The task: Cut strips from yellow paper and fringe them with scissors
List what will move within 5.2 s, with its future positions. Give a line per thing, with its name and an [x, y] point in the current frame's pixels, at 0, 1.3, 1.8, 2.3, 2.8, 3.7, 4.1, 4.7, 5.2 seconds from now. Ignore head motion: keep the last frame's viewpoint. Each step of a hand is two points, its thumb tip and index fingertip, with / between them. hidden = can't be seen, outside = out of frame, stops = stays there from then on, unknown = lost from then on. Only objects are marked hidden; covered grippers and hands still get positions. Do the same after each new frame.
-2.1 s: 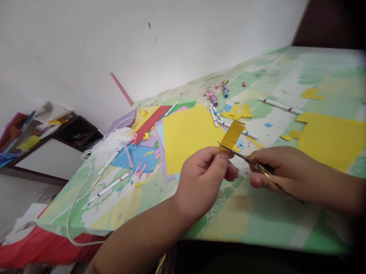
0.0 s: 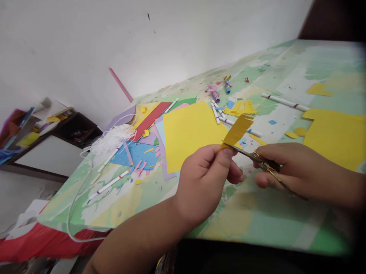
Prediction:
gold metal scissors: [257, 158] [257, 161] [302, 123] [292, 129] [284, 134] [264, 146] [264, 145] [268, 155] [277, 161]
fringed yellow paper strip: [237, 133] [244, 138] [227, 140] [246, 153] [233, 155] [242, 165] [238, 158] [235, 169] [241, 177]
left hand: [231, 148]/[239, 162] [236, 154]/[245, 174] [225, 151]/[219, 161] [251, 163]/[235, 167] [243, 156]/[232, 161] [237, 167]/[235, 164] [243, 171]/[235, 147] [259, 178]/[255, 168] [259, 184]/[259, 181]
right hand: [246, 177]/[269, 174] [248, 182]/[265, 179] [261, 149]/[272, 143] unknown

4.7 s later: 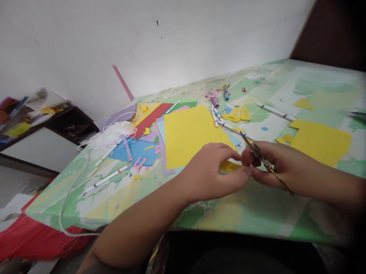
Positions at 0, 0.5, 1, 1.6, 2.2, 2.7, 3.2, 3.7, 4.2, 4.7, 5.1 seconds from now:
gold metal scissors: [259, 155] [267, 160] [264, 163] [264, 151] [255, 159] [250, 161] [251, 162] [252, 164] [252, 159] stops
fringed yellow paper strip: [230, 166] [236, 173] [241, 181] [223, 140] [223, 146] [227, 153] [226, 156] [226, 157] [229, 147] stops
left hand: [251, 172]/[248, 165] [251, 178]/[251, 176] [242, 187]/[235, 196] [229, 144]/[232, 141] [230, 141]/[229, 145] [234, 149]/[231, 156] [233, 151]/[230, 158] [235, 152]/[231, 158] [237, 150]/[234, 153] [233, 147]/[230, 153] [235, 147]/[232, 154]
right hand: [245, 168]/[248, 166] [248, 174]/[251, 172] [246, 179]/[247, 178] [242, 159]/[251, 162] [239, 170]/[250, 171] [239, 175]/[255, 177] [241, 177]/[258, 178] [238, 180]/[260, 179] [240, 169]/[262, 175] [239, 171]/[258, 176] [238, 175]/[257, 176]

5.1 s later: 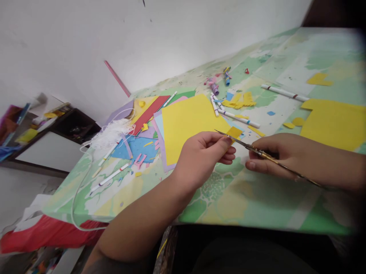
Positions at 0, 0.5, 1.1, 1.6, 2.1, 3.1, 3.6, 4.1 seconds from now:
fringed yellow paper strip: [232, 135] [231, 136] [231, 138] [229, 136] [221, 133] [232, 137] [231, 136] [229, 134]
left hand: [235, 137]/[233, 145] [235, 139]/[233, 146] [236, 137]/[233, 145] [232, 136]/[229, 142] [228, 132]/[224, 139] [237, 139]/[234, 149] [237, 139]/[234, 146] [231, 137]/[231, 145]
right hand: [241, 167]/[262, 166] [242, 168]/[267, 167] [243, 168]/[271, 164] [249, 171]/[262, 167] [246, 169]/[257, 164] [243, 171]/[258, 169] [244, 172]/[265, 168] [244, 169]/[258, 167]

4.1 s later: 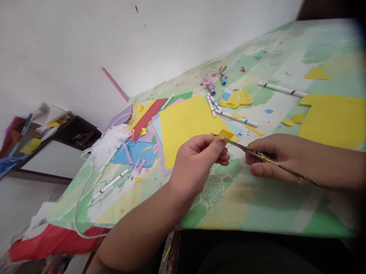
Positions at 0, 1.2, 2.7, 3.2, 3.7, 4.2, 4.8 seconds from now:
fringed yellow paper strip: [224, 137] [228, 140] [226, 137] [227, 139] [228, 140] stops
right hand: [242, 172]/[256, 168] [243, 166]/[267, 158] unknown

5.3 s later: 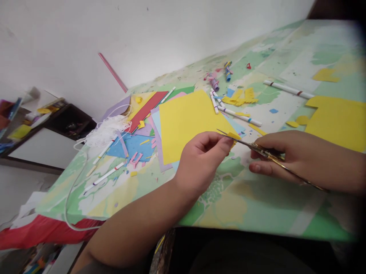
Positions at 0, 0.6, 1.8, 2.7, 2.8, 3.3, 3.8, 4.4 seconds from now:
fringed yellow paper strip: [233, 139] [233, 140] [234, 146] [231, 139] [231, 139] [228, 139] [222, 138] [224, 139]
right hand: [245, 166]/[263, 163] [243, 165]/[269, 164] [246, 167]/[271, 162] [246, 167]/[272, 163] [246, 167]/[272, 164] [245, 169]/[270, 164] [246, 160]/[267, 159] [244, 166]/[267, 162]

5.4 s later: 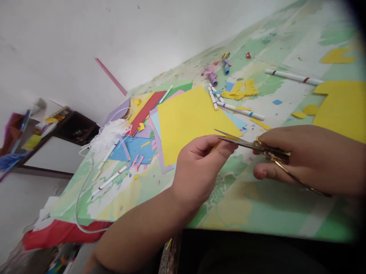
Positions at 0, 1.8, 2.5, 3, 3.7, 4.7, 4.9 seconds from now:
gold metal scissors: [260, 148] [290, 107] [282, 102] [283, 98] [297, 84] [283, 47] [343, 26]
fringed yellow paper strip: [217, 147] [225, 136] [244, 148] [240, 145] [263, 130] [255, 76] [244, 86]
left hand: [236, 142]/[236, 141] [230, 134]/[232, 134] [249, 149]/[248, 146] [184, 115]/[196, 113] [178, 99]/[216, 108] [179, 119]/[182, 123] [207, 122]/[209, 128]
right hand: [248, 171]/[274, 163] [271, 125]/[263, 135] [253, 131]/[256, 125] [255, 127]/[256, 121] [256, 120]/[261, 112] [275, 64]/[283, 72] [316, 52]/[335, 62]

